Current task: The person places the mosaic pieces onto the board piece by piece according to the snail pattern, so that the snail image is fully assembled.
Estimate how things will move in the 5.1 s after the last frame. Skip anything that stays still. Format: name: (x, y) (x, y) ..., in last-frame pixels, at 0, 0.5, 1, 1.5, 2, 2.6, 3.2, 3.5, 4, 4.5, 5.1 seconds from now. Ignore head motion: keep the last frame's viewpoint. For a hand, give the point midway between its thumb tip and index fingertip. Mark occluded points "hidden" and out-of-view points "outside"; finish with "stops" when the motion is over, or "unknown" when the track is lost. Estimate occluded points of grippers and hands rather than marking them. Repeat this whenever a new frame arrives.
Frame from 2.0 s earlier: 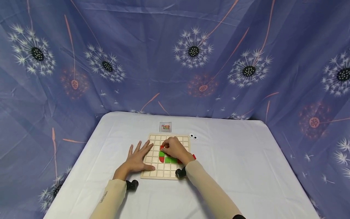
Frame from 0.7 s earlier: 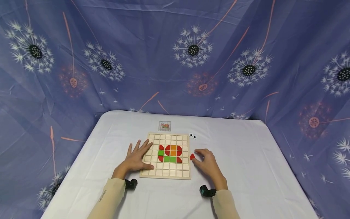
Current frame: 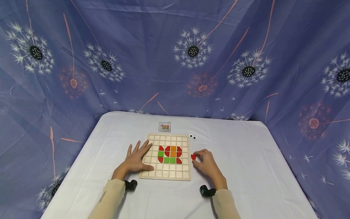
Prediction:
red quarter-circle mosaic piece: (194, 157) (193, 157) (192, 159) (191, 154) (176, 150) (162, 147) (155, 147) stops
right hand: (194, 159) (193, 161) (193, 161) (191, 157) (176, 152) (163, 148) (155, 149) (155, 149) (155, 149) (172, 140) (193, 136)

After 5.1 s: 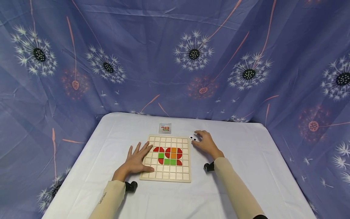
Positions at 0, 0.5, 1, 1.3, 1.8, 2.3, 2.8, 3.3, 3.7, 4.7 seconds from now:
white eye piece with black dot: (195, 139) (195, 139) (195, 139) (194, 137) (185, 137) (170, 140) (163, 143) stops
right hand: (193, 138) (195, 140) (195, 140) (194, 138) (183, 138) (167, 141) (162, 144) (161, 144) (165, 141) (192, 138)

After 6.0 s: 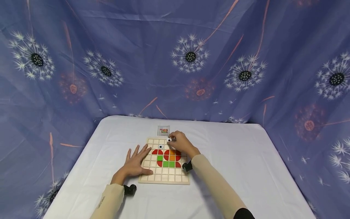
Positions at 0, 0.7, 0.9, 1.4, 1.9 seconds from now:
white eye piece with black dot: (170, 140) (158, 145) (157, 145) (155, 146) hidden
right hand: (167, 141) (156, 146) stops

